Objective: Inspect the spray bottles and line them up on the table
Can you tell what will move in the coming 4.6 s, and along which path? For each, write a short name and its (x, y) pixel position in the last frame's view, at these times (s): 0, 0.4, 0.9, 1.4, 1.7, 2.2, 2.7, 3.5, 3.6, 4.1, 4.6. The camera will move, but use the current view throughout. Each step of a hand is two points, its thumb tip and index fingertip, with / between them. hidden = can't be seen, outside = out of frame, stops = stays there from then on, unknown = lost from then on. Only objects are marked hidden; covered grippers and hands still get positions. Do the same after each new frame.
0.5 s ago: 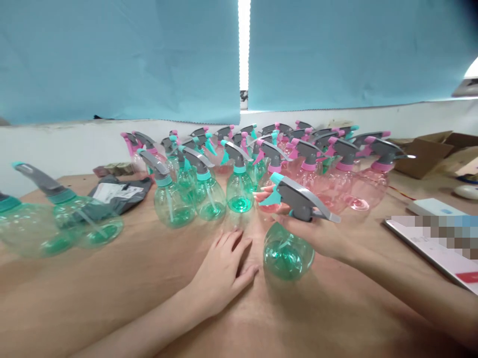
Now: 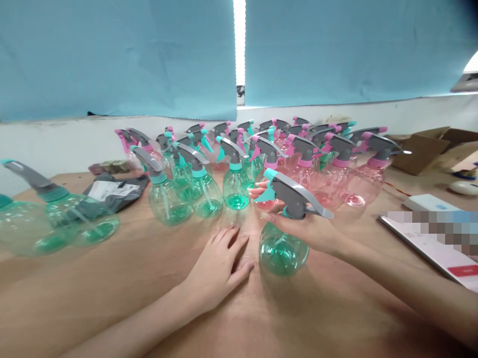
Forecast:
right hand: (268, 216)/(269, 213) (270, 217)/(265, 210) (269, 217)/(257, 196) (268, 217)/(262, 207) (268, 217)/(262, 206) (267, 212)/(269, 206) (269, 216)/(258, 198) (267, 215)/(252, 187) (268, 215)/(253, 189) (269, 215)/(254, 186) (270, 216)/(262, 208)

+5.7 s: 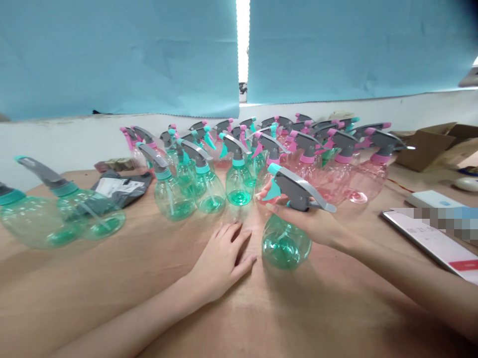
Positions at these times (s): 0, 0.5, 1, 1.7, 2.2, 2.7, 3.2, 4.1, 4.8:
right hand: (271, 208)/(266, 198) (270, 209)/(260, 193) (267, 207)/(256, 181) (269, 210)/(258, 188) (270, 210)/(258, 188) (270, 210)/(265, 200) stops

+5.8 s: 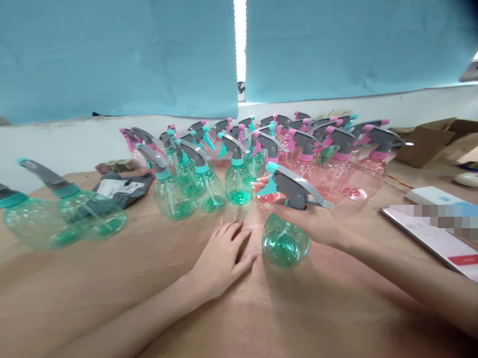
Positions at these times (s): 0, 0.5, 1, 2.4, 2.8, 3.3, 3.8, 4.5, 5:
right hand: (270, 207)/(258, 191) (271, 208)/(267, 197) (270, 207)/(262, 195) (267, 207)/(255, 184) (268, 205)/(262, 197) (269, 206)/(258, 186) (273, 206)/(273, 203) (272, 207)/(265, 200) (274, 207)/(272, 204)

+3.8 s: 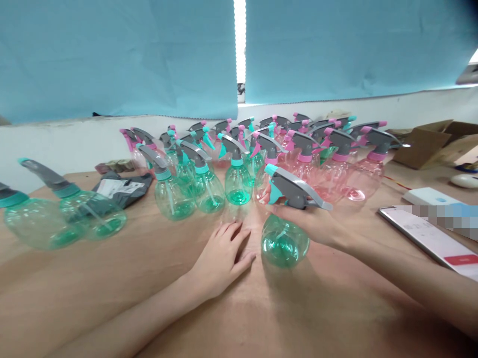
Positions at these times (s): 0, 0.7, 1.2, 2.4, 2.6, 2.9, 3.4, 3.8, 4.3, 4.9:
green spray bottle: (286, 230) (287, 231) (287, 230) (287, 231) (287, 230) (288, 230) (287, 231) (280, 229) (287, 229) (189, 262)
right hand: (272, 206)/(272, 203) (271, 207)/(264, 201) (273, 207)/(271, 204) (269, 208)/(256, 189) (270, 207)/(261, 195) (269, 204)/(272, 199) (266, 205)/(263, 190) (257, 211)/(260, 192) (279, 233)/(287, 223) (160, 287)/(190, 266)

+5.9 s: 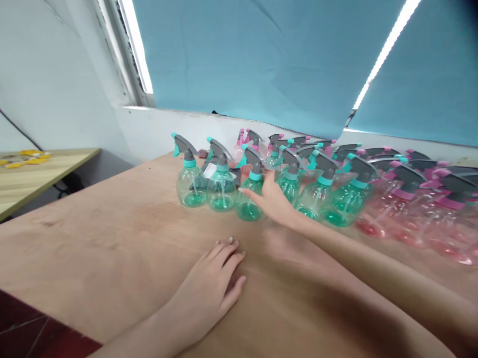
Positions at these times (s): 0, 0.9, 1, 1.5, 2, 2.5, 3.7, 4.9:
green spray bottle: (251, 195) (252, 182) stops
green spray bottle: (288, 186) (288, 186) (288, 186) (283, 191) (306, 221) (364, 250) (419, 267) (428, 255)
left hand: (242, 276)/(246, 257) (244, 273)/(248, 252) (247, 273)/(250, 251) (260, 265)/(263, 247) (292, 255)/(276, 212) (400, 290)/(377, 232) (420, 298)/(407, 258) (386, 276)/(379, 255)
right hand: (244, 189)/(256, 168) (296, 194)/(294, 190) (305, 179)/(306, 173) (289, 167)/(295, 157) (322, 191)/(327, 188) (414, 238)/(402, 219) (446, 241)/(423, 208) (440, 229)/(416, 200)

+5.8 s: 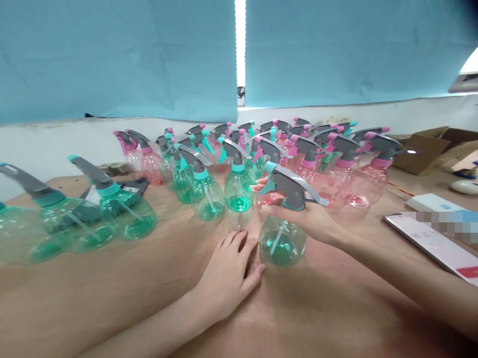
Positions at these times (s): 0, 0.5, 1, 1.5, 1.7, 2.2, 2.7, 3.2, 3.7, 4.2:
right hand: (264, 205)/(253, 184) (270, 216)/(260, 194) (273, 208)/(254, 174) (274, 208)/(253, 175) (274, 208)/(254, 177) (278, 208)/(278, 206) (277, 209)/(265, 203) (276, 208)/(254, 187) stops

